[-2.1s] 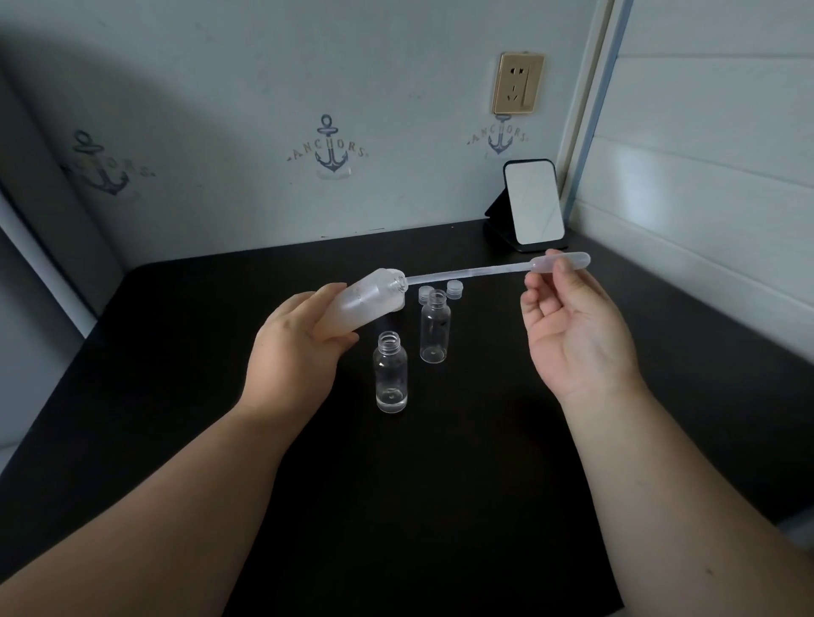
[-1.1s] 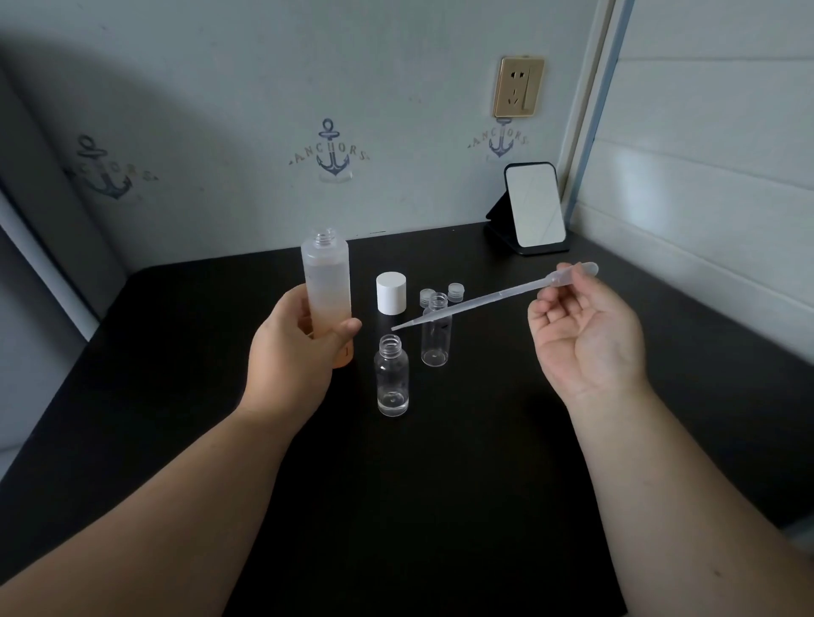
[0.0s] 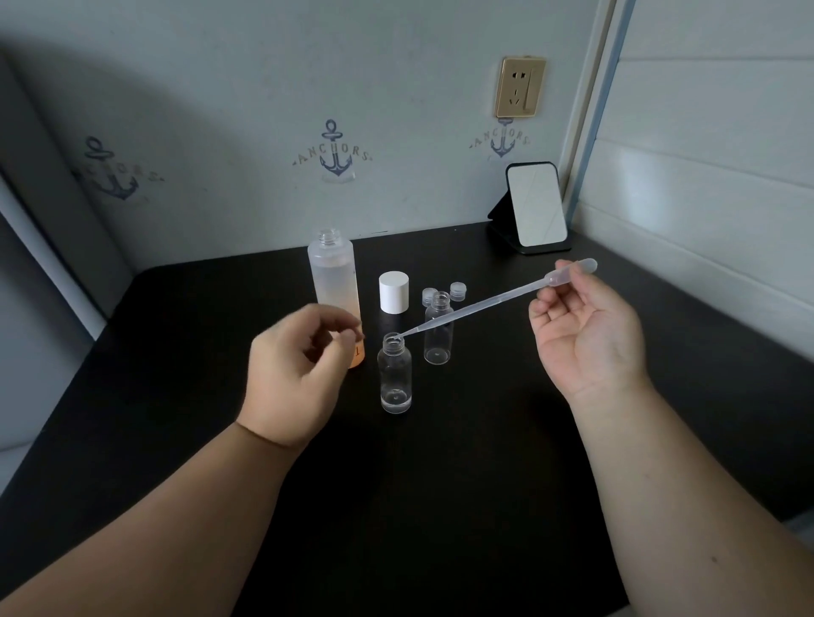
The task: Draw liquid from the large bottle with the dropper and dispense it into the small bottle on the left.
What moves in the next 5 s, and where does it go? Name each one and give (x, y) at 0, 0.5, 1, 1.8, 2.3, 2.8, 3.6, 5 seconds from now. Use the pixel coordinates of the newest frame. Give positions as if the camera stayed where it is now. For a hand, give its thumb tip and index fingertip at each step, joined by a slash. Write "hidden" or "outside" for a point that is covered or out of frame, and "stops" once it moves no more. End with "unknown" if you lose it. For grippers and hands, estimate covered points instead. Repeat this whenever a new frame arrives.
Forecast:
large frosted orange gradient bottle: (337, 300) (337, 300) (337, 300) (337, 300) (337, 300) (337, 300) (354, 300) (369, 317)
translucent plastic dropper: (499, 299) (501, 297) (499, 306) (500, 303) (504, 288) (505, 287) (496, 256) (447, 293)
left hand: (346, 332)/(362, 323) (410, 380)/(403, 350) (411, 386)/(418, 341) (412, 384)/(418, 346) (421, 391)/(404, 365) (312, 314)/(312, 295) (367, 331)/(356, 291) (359, 347)/(355, 296)
right hand: (561, 270)/(556, 267) (562, 266)/(562, 267) (555, 265)/(558, 271) (556, 267)/(563, 264) (569, 270)/(565, 264) (569, 271)/(563, 266) (565, 262)/(574, 264) (506, 280)/(500, 277)

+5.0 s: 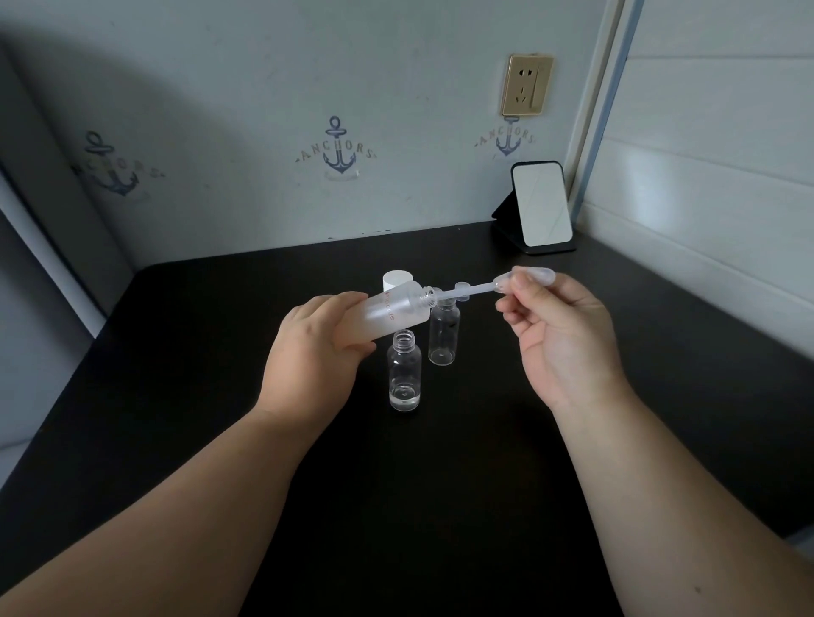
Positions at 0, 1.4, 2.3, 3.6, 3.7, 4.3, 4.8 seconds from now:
large frosted orange gradient bottle: (374, 317) (344, 293) (334, 295) stops
translucent plastic dropper: (455, 294) (519, 271) (514, 298) (525, 299) (525, 300) (521, 302) (517, 286)
left hand: (363, 347)/(360, 295) (356, 321)/(338, 285) (326, 324)/(294, 269) (415, 394)/(413, 360) (416, 393)/(414, 359) (413, 394)/(412, 362) (415, 394)/(408, 365)
right hand: (515, 281)/(510, 278) (588, 265)/(585, 267) (580, 269)/(582, 276) (583, 267)/(587, 273) (582, 267)/(585, 272) (574, 272)/(579, 274) (582, 271)/(576, 270)

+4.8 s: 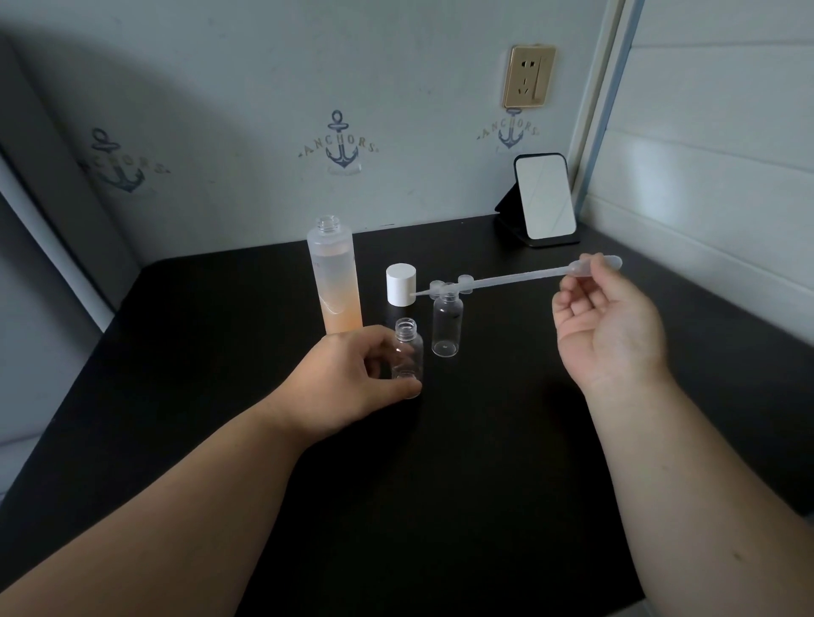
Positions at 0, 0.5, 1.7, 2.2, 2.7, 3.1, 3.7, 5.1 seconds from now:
large frosted orange gradient bottle: (337, 286) (337, 286) (365, 294) (368, 300) (384, 310) (382, 310) (362, 298) (342, 287)
translucent plastic dropper: (519, 277) (508, 272) (513, 252) (519, 261) (472, 282) (449, 286) (504, 260) (516, 287)
left hand: (418, 384)/(411, 356) (328, 321)/(334, 294) (368, 326)/(364, 282) (362, 329)/(356, 281) (371, 338)/(368, 287) (369, 337)/(366, 287) (356, 327)/(346, 284) (368, 312)/(366, 305)
right hand: (584, 261)/(578, 261) (573, 259)/(569, 261) (586, 253)/(580, 251) (582, 253)/(585, 255) (530, 266)/(529, 261) (511, 274)/(504, 266) (575, 254)/(568, 257) (577, 257)/(574, 255)

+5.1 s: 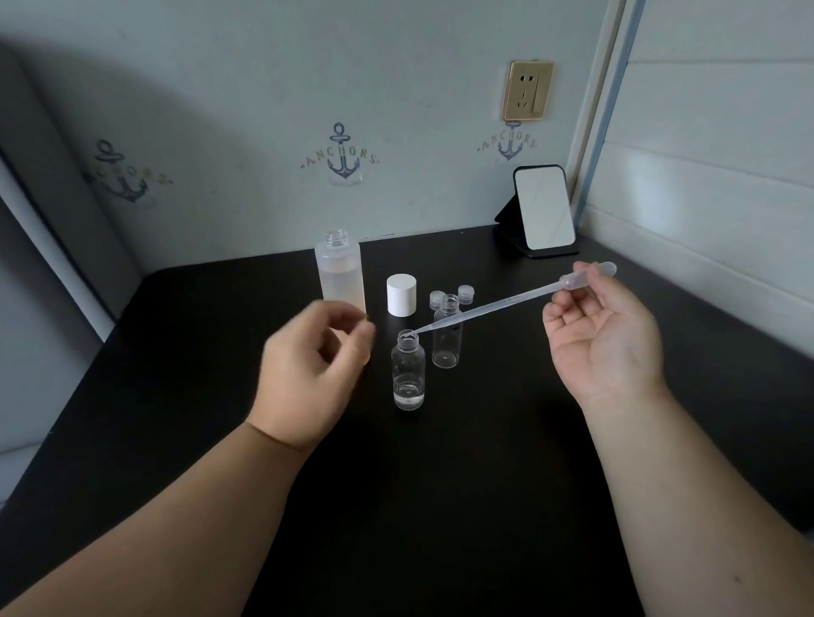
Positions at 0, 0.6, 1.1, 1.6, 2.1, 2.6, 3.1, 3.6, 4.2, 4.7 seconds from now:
large frosted orange gradient bottle: (343, 298) (343, 298) (343, 298) (343, 298) (343, 298) (344, 299) (360, 302) (360, 307) (378, 321) (380, 320)
translucent plastic dropper: (516, 299) (521, 299) (519, 304) (520, 299) (520, 294) (505, 282) (494, 262) (508, 271) (489, 290) (456, 299)
left hand: (369, 324)/(367, 317) (411, 386)/(411, 356) (412, 389)/(414, 353) (417, 388)/(413, 353) (417, 369)/(409, 330) (366, 319)/(329, 286) (370, 328)/(362, 298) (363, 334)/(355, 299) (370, 347)/(362, 301) (372, 347)/(362, 302)
right hand: (577, 270)/(574, 268) (581, 267)/(583, 271) (574, 271)/(582, 277) (580, 273)/(582, 274) (585, 274)/(581, 275) (568, 276)/(563, 272) (569, 268)/(564, 268) (575, 269)/(572, 265) (547, 275)/(552, 276) (519, 288)/(510, 279)

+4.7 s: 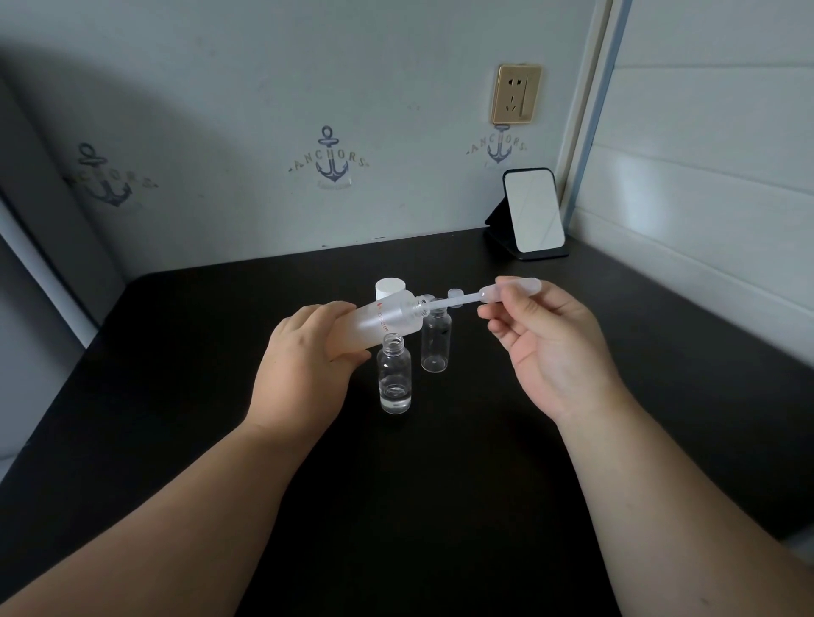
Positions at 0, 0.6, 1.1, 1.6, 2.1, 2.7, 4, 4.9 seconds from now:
large frosted orange gradient bottle: (368, 324) (357, 322) (332, 305) (322, 305) stops
translucent plastic dropper: (443, 303) (481, 285) (504, 290) (502, 302) (503, 303) (502, 303) (505, 306) (509, 300)
left hand: (360, 352)/(349, 307) (352, 350)/(342, 308) (346, 327)/(327, 303) (345, 321)/(310, 296) (319, 327)/(290, 287) (416, 396)/(395, 383) (402, 391)/(407, 368) (351, 361)/(368, 319)
right hand: (505, 291)/(497, 282) (551, 274)/(539, 269) (570, 271)/(567, 276) (565, 274)/(560, 276) (565, 275)/(562, 271) (566, 274)/(561, 271) (559, 277)/(566, 274) (572, 276)/(570, 279)

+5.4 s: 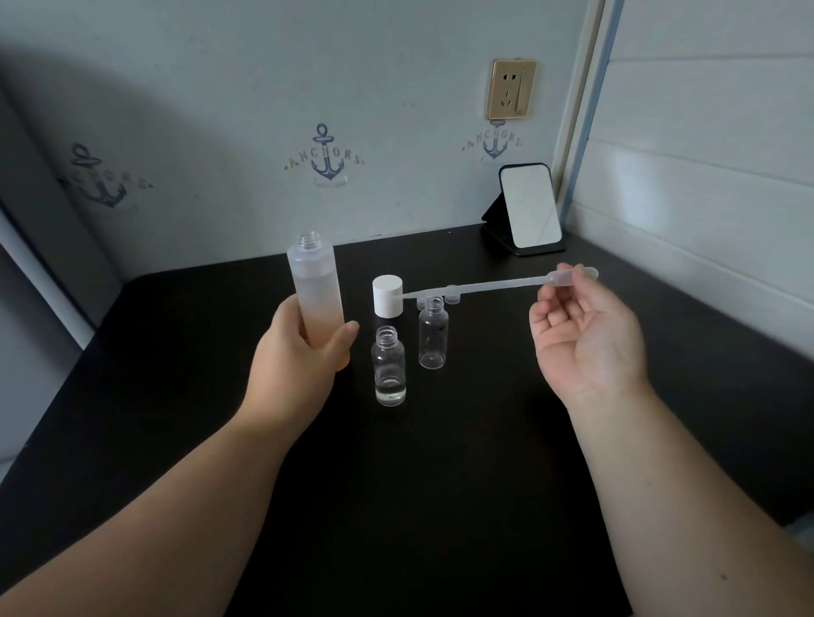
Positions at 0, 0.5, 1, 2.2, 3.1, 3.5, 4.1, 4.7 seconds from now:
large frosted orange gradient bottle: (319, 300) (338, 303) (343, 310) (358, 323) (324, 302) (307, 301) stops
translucent plastic dropper: (493, 285) (489, 260) (489, 271) (423, 302) (487, 275) (488, 297) stops
left hand: (349, 322)/(309, 288) (355, 329)/(346, 295) (342, 336)/(338, 297) (349, 350)/(338, 301) (335, 326)/(329, 303) (330, 316)/(303, 290) (301, 334)/(279, 285) (403, 388)/(393, 366)
right hand: (559, 273)/(554, 270) (561, 264)/(565, 267) (559, 266)/(555, 262) (487, 294)/(476, 282) (555, 270)/(557, 273) stops

